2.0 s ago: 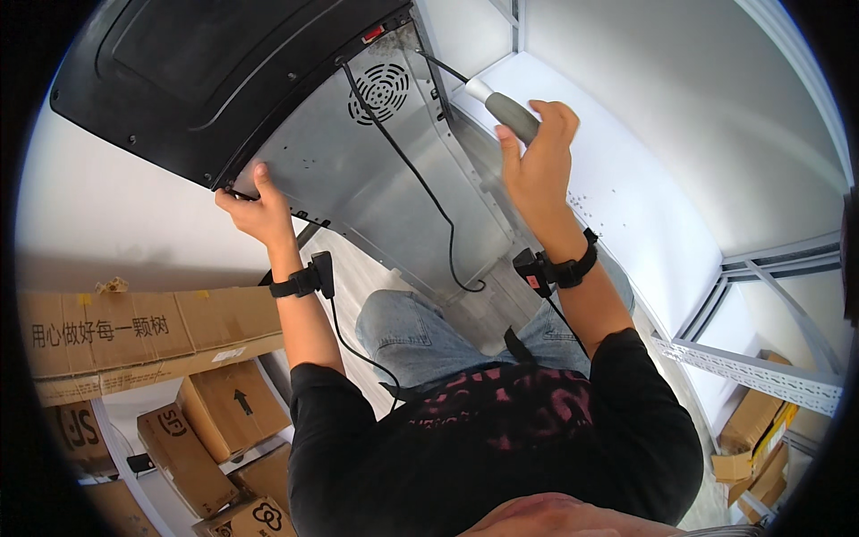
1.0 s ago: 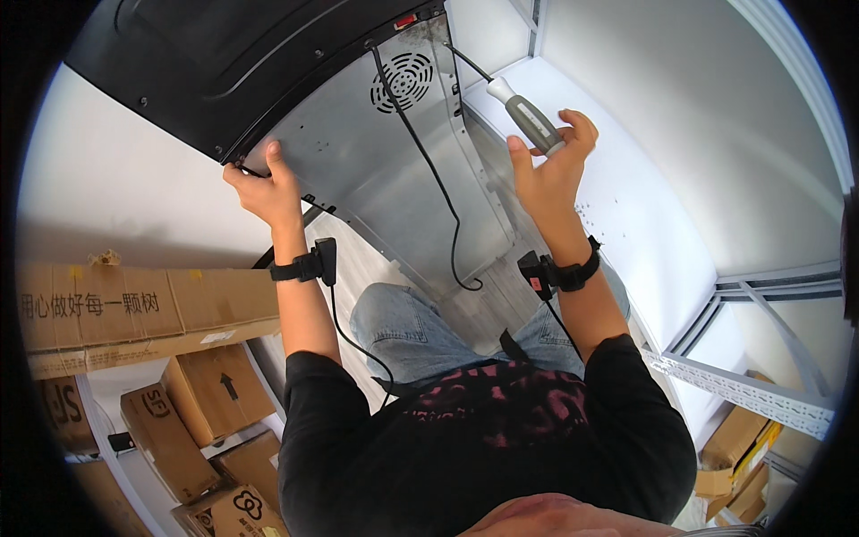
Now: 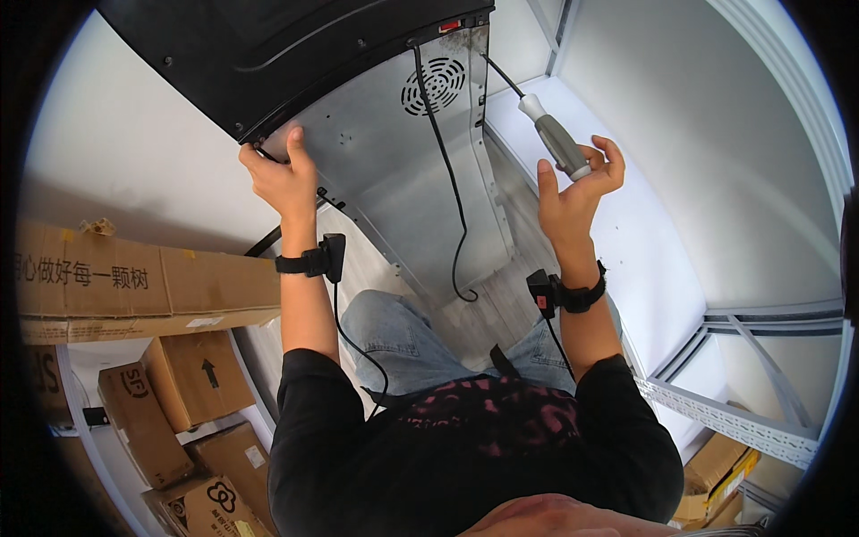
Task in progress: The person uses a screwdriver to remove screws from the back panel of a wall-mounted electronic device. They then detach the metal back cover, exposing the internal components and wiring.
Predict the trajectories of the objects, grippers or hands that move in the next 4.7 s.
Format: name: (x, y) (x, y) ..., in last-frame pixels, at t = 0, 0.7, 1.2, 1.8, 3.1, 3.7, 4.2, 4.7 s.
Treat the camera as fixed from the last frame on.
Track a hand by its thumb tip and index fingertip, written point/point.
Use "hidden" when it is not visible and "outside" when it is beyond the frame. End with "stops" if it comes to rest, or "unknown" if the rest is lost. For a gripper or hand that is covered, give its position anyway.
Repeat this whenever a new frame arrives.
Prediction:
gray-handled screwdriver: (541, 118) (540, 119) (537, 117) (578, 164) (627, 271) (621, 269) (600, 261) (596, 241)
small silver screw: hidden hidden hidden hidden hidden (585, 219) (575, 210) (556, 193)
left hand: (302, 124)/(254, 139) (302, 124)/(253, 138) (300, 124)/(252, 139) (297, 131)/(251, 138) (575, 230)/(574, 225) (584, 219)/(584, 218) (571, 207)/(575, 209) (551, 191)/(557, 193)
right hand: (554, 148)/(597, 134) (550, 149)/(588, 134) (552, 145)/(573, 133) (611, 180)/(602, 176) (634, 287)/(631, 287) (628, 285)/(627, 286) (611, 278)/(613, 273) (606, 263)/(614, 254)

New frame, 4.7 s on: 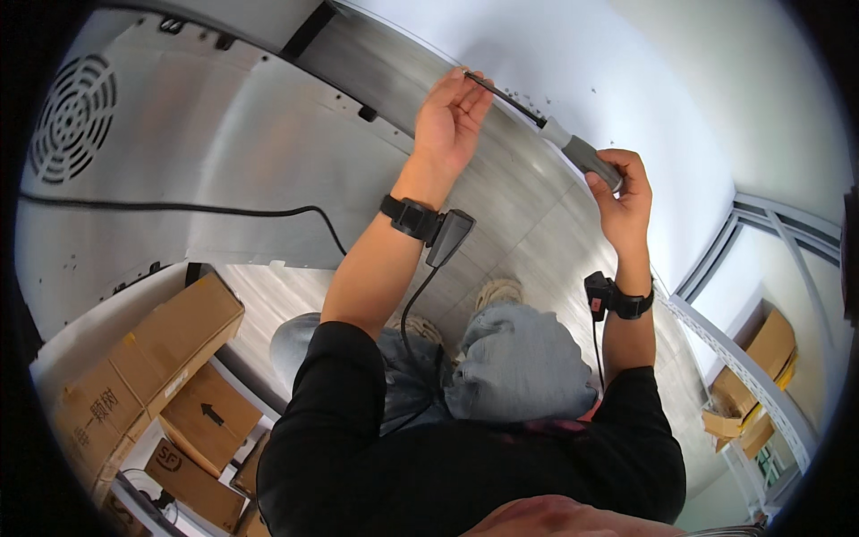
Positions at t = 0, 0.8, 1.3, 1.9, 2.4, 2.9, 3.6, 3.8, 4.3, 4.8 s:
gray-handled screwdriver: (561, 138) (118, 283) (150, 336) (164, 324) (161, 335) (158, 329) (137, 345) (135, 347) (136, 343) (124, 372)
small silver screw: (466, 74) (86, 242) (104, 273) (78, 295) (79, 306) (76, 298) (67, 323) (65, 325) (65, 318) (64, 347)
left hand: (454, 72)/(466, 73) (84, 252)/(90, 245) (103, 277)/(110, 281) (98, 273)/(106, 262) (123, 256)/(107, 266) (105, 242)/(80, 250) (103, 250)/(88, 243) stops
right hand: (588, 174)/(599, 157) (196, 332)/(111, 269) (200, 355)/(147, 337) (206, 358)/(176, 322) (202, 367)/(171, 331) (199, 363)/(169, 324) (177, 375)/(148, 343) (173, 377)/(145, 344) (175, 371)/(147, 343) (174, 389)/(132, 394)

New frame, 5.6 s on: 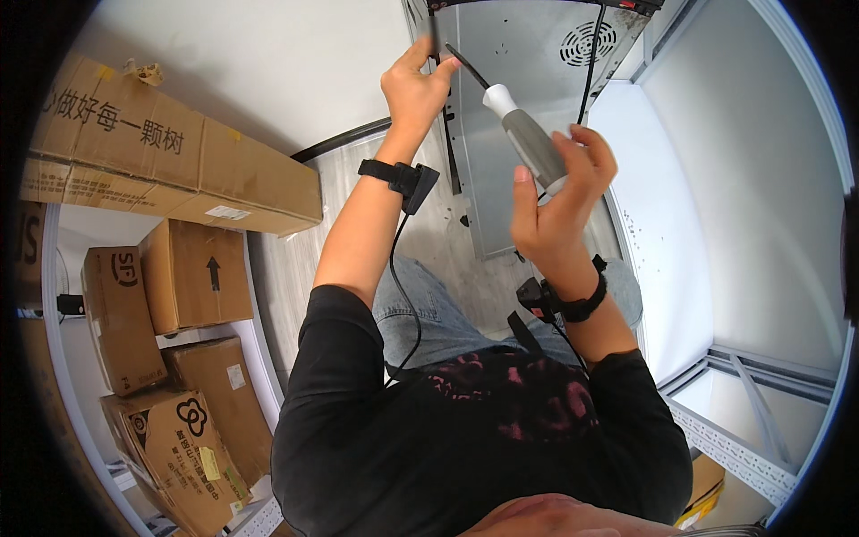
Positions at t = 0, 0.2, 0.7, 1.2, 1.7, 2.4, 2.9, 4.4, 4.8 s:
gray-handled screwdriver: (509, 111) (499, 119) (494, 122) (498, 121) (496, 124) (501, 120) (493, 121) (484, 128) (474, 135)
left hand: (455, 62)/(435, 43) (453, 61)/(434, 41) (452, 60)/(434, 44) (455, 56)/(435, 41) (454, 56)/(435, 43) (449, 57)/(432, 43) (450, 70)/(461, 71) (481, 102)/(482, 88) (475, 103)/(482, 91)
right hand: (525, 157)/(553, 132) (501, 177)/(512, 151) (495, 171)/(523, 145) (498, 175)/(523, 145) (491, 178)/(511, 149) (491, 172)/(526, 144) (482, 181)/(527, 152) (475, 185)/(513, 166) (477, 180)/(482, 187)

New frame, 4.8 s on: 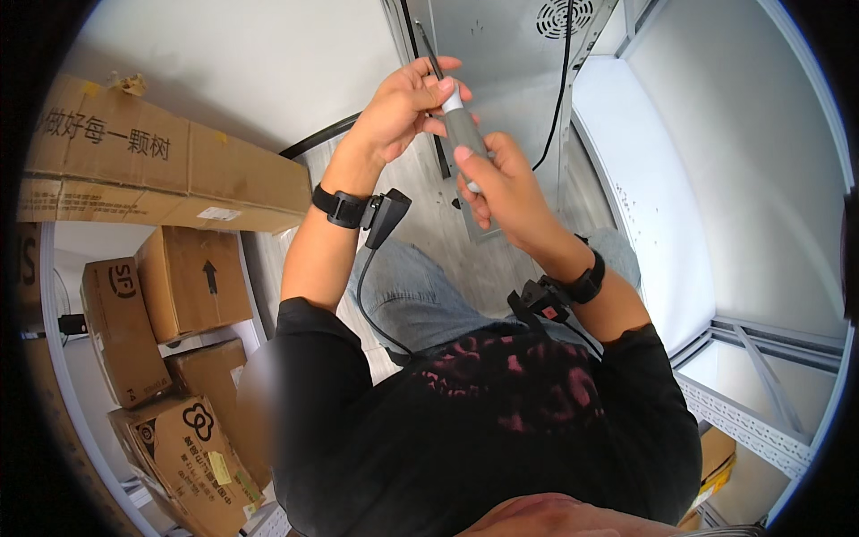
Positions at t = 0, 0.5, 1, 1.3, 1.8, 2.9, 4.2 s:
gray-handled screwdriver: (455, 110) (459, 114) (450, 110) (450, 111) (471, 97) (467, 84) (482, 102)
left hand: (453, 78)/(461, 68) (453, 86)/(452, 70) (446, 81)/(451, 72) (443, 85)/(454, 68) (451, 73)/(474, 63) (444, 65)/(476, 62) (479, 83)/(498, 75)
right hand: (460, 153)/(467, 161) (473, 135)/(467, 152) (468, 129)/(459, 143) (463, 139)/(479, 121) (480, 146)/(498, 114) (467, 137)/(499, 97) (492, 145)/(516, 109)

